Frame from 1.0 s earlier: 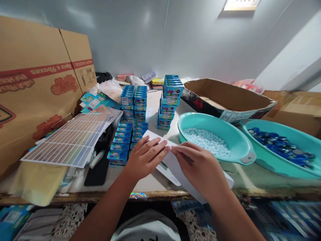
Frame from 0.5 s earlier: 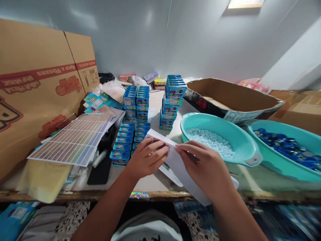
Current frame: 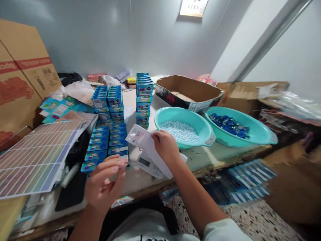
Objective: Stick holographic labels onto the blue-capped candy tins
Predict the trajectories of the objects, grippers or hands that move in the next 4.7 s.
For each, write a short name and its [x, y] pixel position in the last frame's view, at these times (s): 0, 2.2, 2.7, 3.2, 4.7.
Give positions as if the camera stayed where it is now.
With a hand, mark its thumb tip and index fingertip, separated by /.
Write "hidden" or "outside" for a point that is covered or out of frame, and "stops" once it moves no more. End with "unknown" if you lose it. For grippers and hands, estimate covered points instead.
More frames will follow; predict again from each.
white label backing sheet: [152, 150] [154, 148] [147, 149] [157, 148] [133, 147]
holographic label strip: [122, 159] [124, 140] hidden hidden hidden
left hand: [123, 165]/[118, 166] [120, 138]/[122, 134] [130, 140]/[132, 140] [148, 142]/[151, 133] [122, 155]/[128, 152]
right hand: [154, 135]/[151, 138] [126, 138]/[127, 143] [150, 148]/[154, 143] [166, 150]/[158, 149] [144, 154]/[136, 151]

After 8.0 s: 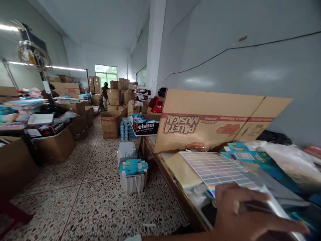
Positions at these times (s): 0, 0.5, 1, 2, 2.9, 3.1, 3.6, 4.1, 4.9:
white label backing sheet: hidden [240, 189] outside hidden hidden hidden hidden hidden hidden

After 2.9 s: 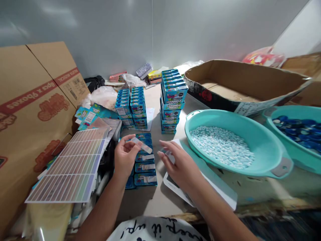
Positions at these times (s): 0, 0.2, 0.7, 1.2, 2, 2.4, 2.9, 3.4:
white label backing sheet: [208, 175] [208, 175] [208, 175] [208, 175] [208, 175] [207, 179] [197, 181] hidden
holographic label strip: [142, 145] [147, 142] [141, 141] [146, 144] [148, 149] stops
left hand: [141, 142]/[135, 138] [142, 137]/[137, 137] [140, 139]/[134, 136] [142, 143]/[140, 145] [142, 147]/[140, 143] [137, 145]/[140, 139] [161, 157]/[167, 154] [163, 161]/[169, 149]
right hand: [162, 151]/[158, 142] [146, 144]/[146, 139] [148, 142]/[149, 147] [151, 139]/[155, 147] [152, 145]/[151, 151] [170, 157]/[169, 154] [185, 166]/[185, 166] unknown

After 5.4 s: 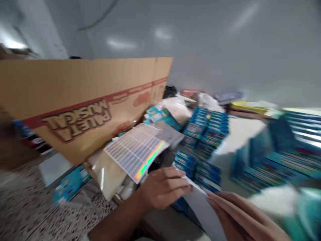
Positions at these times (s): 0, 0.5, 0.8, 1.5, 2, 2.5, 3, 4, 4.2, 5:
white label backing sheet: [203, 208] [217, 234] [217, 233] [221, 234] [227, 238] [223, 234] [224, 233] outside outside outside
holographic label strip: hidden hidden hidden hidden hidden hidden hidden [231, 206] [215, 192] [236, 175]
left hand: [181, 191]/[190, 191] [188, 191]/[196, 191] [185, 192]/[196, 192] [187, 193]/[196, 196] [191, 200]/[200, 204] [189, 191]/[200, 194] [186, 188]/[199, 193] [223, 217]/[242, 228] [214, 187]/[210, 174] [232, 169]/[223, 150]
right hand: [217, 207]/[201, 203] [226, 212]/[207, 206] [228, 212]/[209, 206] [229, 211]/[210, 205] [235, 215]/[214, 207] [231, 211]/[210, 206] [231, 211]/[213, 204] [283, 226]/[264, 214] outside [247, 181]/[238, 170]

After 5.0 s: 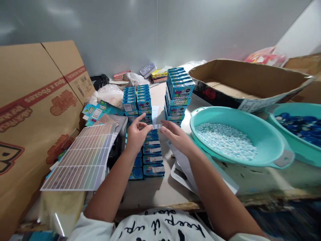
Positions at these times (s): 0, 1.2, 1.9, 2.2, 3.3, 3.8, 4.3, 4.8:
white label backing sheet: [193, 171] [193, 171] [193, 171] [193, 171] [250, 191] [219, 168] [210, 158] [214, 167]
holographic label strip: [156, 127] [154, 134] [154, 136] [156, 137] hidden hidden hidden hidden
left hand: [151, 125]/[145, 115] [150, 133]/[149, 131] [150, 135]/[147, 131] [149, 136]/[148, 128] [167, 159]/[172, 150] [153, 157]/[157, 154] [149, 153]/[150, 148] [147, 155]/[150, 151]
right hand: [159, 127]/[158, 122] [160, 130]/[157, 128] [161, 133]/[156, 129] [160, 138]/[157, 133] [189, 164]/[174, 155] [176, 156]/[164, 152] [172, 153]/[158, 151] [173, 157]/[160, 153]

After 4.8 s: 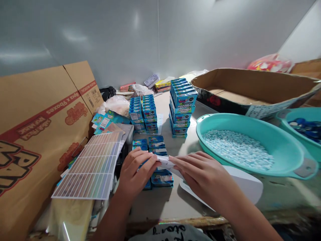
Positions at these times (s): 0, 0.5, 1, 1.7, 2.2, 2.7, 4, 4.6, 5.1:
white label backing sheet: [225, 175] [225, 170] [218, 175] [214, 180] [211, 180] [218, 173] stops
holographic label strip: hidden hidden hidden hidden hidden [150, 162] [157, 134] [158, 136] [160, 139]
left hand: [154, 163]/[158, 158] [159, 172]/[160, 171] [147, 166]/[153, 164] [146, 164]/[154, 160] [152, 165]/[154, 162] [149, 161]/[148, 165] [157, 137]/[156, 139] [155, 138]/[152, 134] [158, 135]/[156, 139]
right hand: [181, 164]/[167, 160] [183, 164]/[170, 164] [176, 164]/[164, 162] [175, 164]/[165, 164] [176, 162]/[164, 162] [193, 146]/[186, 144] [161, 136]/[159, 133] [160, 133]/[158, 136] unknown

